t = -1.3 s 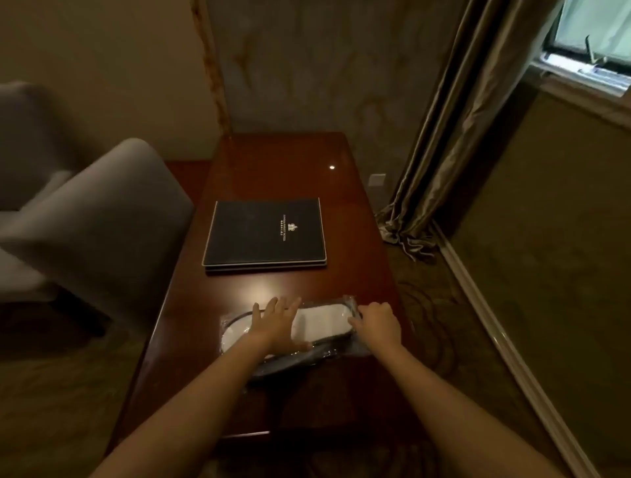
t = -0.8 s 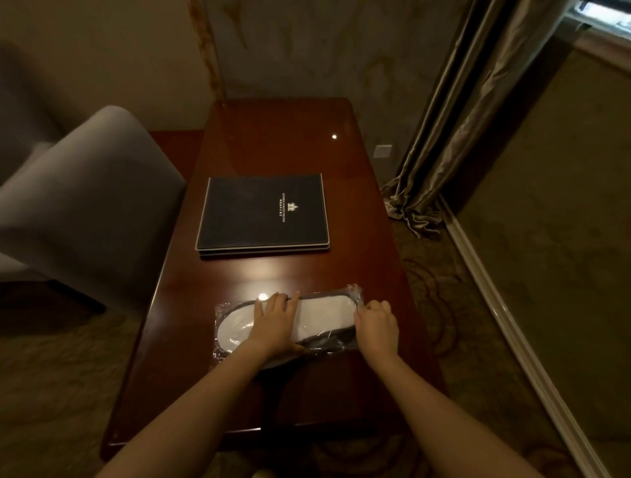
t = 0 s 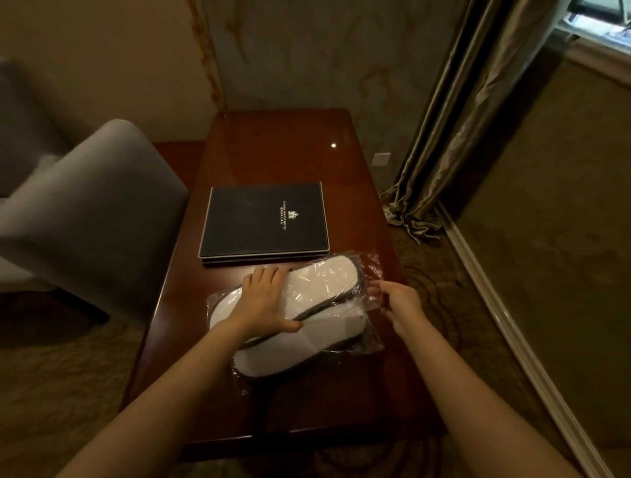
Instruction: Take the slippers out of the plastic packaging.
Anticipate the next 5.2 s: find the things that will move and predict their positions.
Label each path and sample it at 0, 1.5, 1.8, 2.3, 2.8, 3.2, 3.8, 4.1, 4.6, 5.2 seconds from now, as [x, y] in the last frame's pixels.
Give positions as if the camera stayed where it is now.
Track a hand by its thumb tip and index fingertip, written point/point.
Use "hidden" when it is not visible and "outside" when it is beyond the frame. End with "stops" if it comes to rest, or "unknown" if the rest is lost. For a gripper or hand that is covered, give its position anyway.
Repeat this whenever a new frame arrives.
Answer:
white slipper with dark trim: [288, 297] [294, 313] [288, 287] [292, 217] [328, 166] [306, 206] [305, 219] [270, 206] stops
stacked pair of white slippers: [302, 342] [302, 342] [302, 342] [302, 342] [302, 342] [302, 342] [301, 340] [298, 337] [285, 305] [256, 259]
clear plastic slipper bag: [294, 297] [268, 304] [253, 290] [241, 254] [273, 255] [287, 253] [290, 260] stops
clear plastic slipper bag: [310, 342] [310, 342] [310, 342] [310, 342] [310, 342] [310, 342] [305, 340] [303, 337] [287, 305] [267, 257]
left hand: [303, 323]/[290, 266] [277, 329]/[273, 256] [257, 316]/[248, 247] [247, 271]/[240, 229] [282, 266]/[271, 237] [297, 263]/[282, 235] [344, 359]/[325, 295] [338, 348]/[327, 293] [333, 317]/[320, 256] [298, 281]/[286, 209]
right hand: [379, 288]/[368, 285] [326, 274]/[330, 268] [330, 245]/[330, 243] [356, 209]/[359, 208] [355, 191]/[354, 194] [322, 227]/[322, 233] [324, 236]/[329, 229] [356, 276]/[356, 274] [348, 264]/[351, 248] [358, 223]/[347, 226]

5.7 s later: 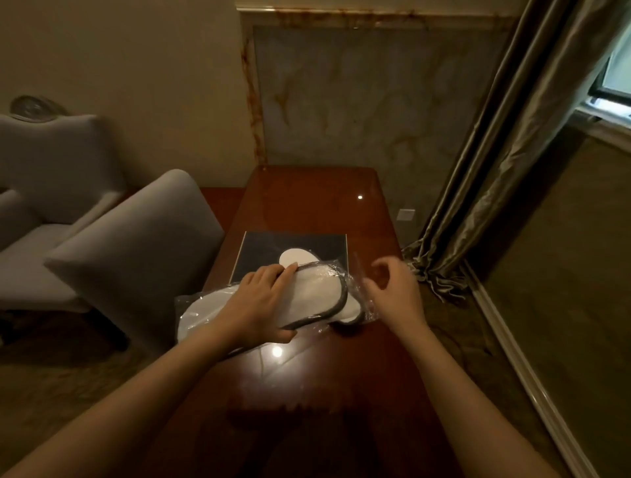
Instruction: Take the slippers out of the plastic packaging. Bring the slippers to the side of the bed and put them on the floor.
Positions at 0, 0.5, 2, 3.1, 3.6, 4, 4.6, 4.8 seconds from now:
white slipper with dark trim: [300, 258] [300, 258] [300, 258] [333, 263] [228, 244] outside outside outside
stacked pair of white slippers: [264, 307] [291, 298] [381, 246] [362, 267] [286, 228] [84, 282] outside outside
clear plastic slipper bag: [274, 307] [267, 301] [288, 347] [297, 352] [297, 352] [297, 352] hidden hidden
left hand: [300, 331]/[296, 259] [290, 335]/[288, 257] [315, 376]/[305, 329] [323, 281]/[321, 280] [221, 262]/[223, 258] outside outside outside
right hand: [363, 278]/[370, 268] [341, 270]/[342, 268] [400, 257]/[407, 255] [377, 278]/[377, 280] [305, 240]/[306, 243] [106, 294]/[114, 297] outside outside

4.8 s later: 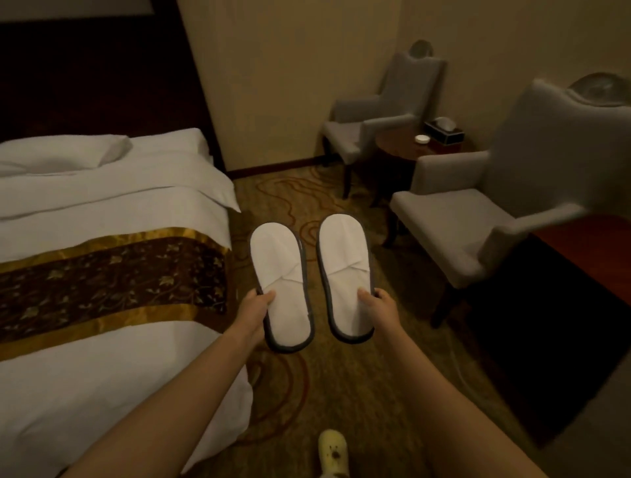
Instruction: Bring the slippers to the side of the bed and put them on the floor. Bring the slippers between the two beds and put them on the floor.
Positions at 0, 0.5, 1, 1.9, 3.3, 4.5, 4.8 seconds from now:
white slipper with dark trim: [281, 286] [256, 232] [233, 205] [243, 250] [261, 318] [201, 248] [154, 302]
stacked pair of white slippers: [346, 278] [302, 215] [262, 189] [249, 228] [251, 297] [241, 207] hidden
left hand: [273, 293]/[272, 286] [252, 239]/[253, 238] [231, 211]/[230, 214] [250, 253]/[245, 259] [267, 322]/[263, 328] [206, 262]/[186, 259] [160, 312]/[130, 317]
right hand: [360, 287]/[364, 291] [312, 216]/[314, 221] [271, 189]/[273, 194] [258, 229]/[257, 233] [257, 292]/[256, 289] [193, 239]/[188, 246] [139, 289]/[132, 301]

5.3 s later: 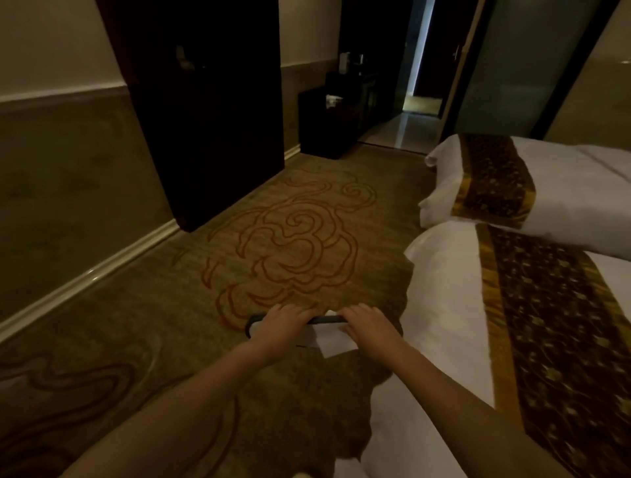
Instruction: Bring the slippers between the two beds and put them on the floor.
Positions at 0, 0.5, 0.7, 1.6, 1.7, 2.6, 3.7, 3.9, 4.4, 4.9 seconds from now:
white slipper with dark trim: [315, 332] [311, 221] [323, 202] [400, 157] [408, 155] [487, 155] [498, 250] [505, 268] [514, 283] [527, 291]
left hand: [304, 329]/[315, 310] [303, 217]/[313, 209] [316, 200]/[324, 195] [398, 151]/[404, 152] [406, 149]/[412, 150] [484, 153]/[493, 153] [502, 248]/[502, 252] [504, 263]/[502, 266] [501, 269]/[501, 271] [501, 270]/[502, 270]
right hand: [340, 322]/[336, 313] [327, 215]/[325, 213] [338, 197]/[337, 197] [410, 154]/[410, 156] [417, 153]/[417, 154] [496, 152]/[498, 154] [511, 252]/[515, 254] [510, 265]/[523, 278] [518, 279]/[524, 288] [529, 289]/[537, 296]

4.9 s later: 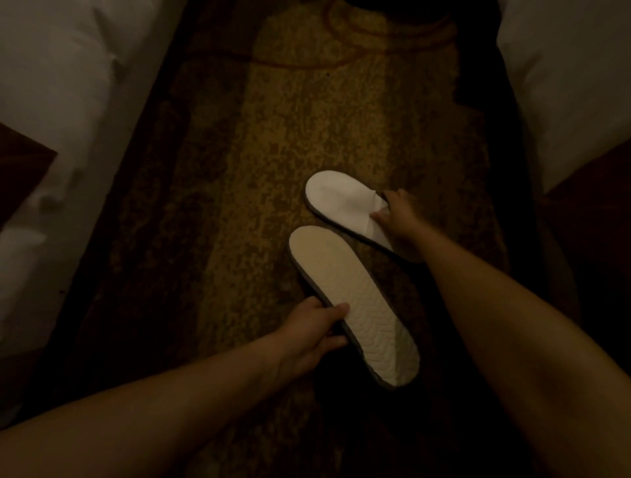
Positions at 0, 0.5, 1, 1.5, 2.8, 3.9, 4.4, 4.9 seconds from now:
white slipper with dark trim: [363, 213] [371, 219] [371, 219] [371, 219] [379, 217] [394, 209] stops
white slipper with dark trim: [353, 304] [326, 252] [349, 286] [365, 316] [365, 320] [365, 320] [365, 320] hidden
left hand: [348, 304]/[347, 297] [339, 261]/[340, 254] [275, 229]/[270, 225] [291, 287]/[282, 279] [330, 227]/[311, 206] [374, 299]/[337, 255] unknown
right hand: [372, 210]/[384, 193] [350, 321]/[348, 250] [400, 297]/[371, 311] [426, 308]/[422, 301] [448, 238]/[430, 235] [491, 335]/[498, 323] unknown

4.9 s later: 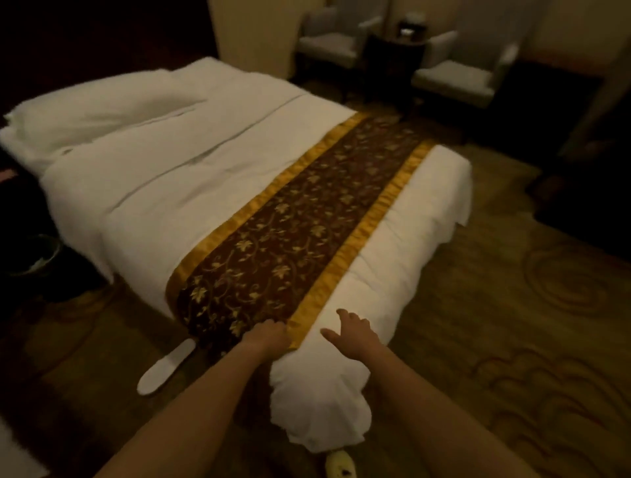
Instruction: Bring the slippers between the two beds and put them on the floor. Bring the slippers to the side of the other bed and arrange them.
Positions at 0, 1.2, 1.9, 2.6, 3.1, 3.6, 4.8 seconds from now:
left hand: [290, 335]/[284, 332] [570, 207]/[554, 209] [579, 152]/[564, 156] [518, 107]/[506, 112] [478, 90]/[471, 98] [446, 90]/[440, 98] [391, 141]/[390, 147]
right hand: [322, 328]/[339, 309] [622, 227]/[628, 229] [612, 159]/[611, 162] [542, 101]/[539, 103] [491, 79]/[486, 82] [444, 74]/[435, 77] [377, 133]/[372, 138]

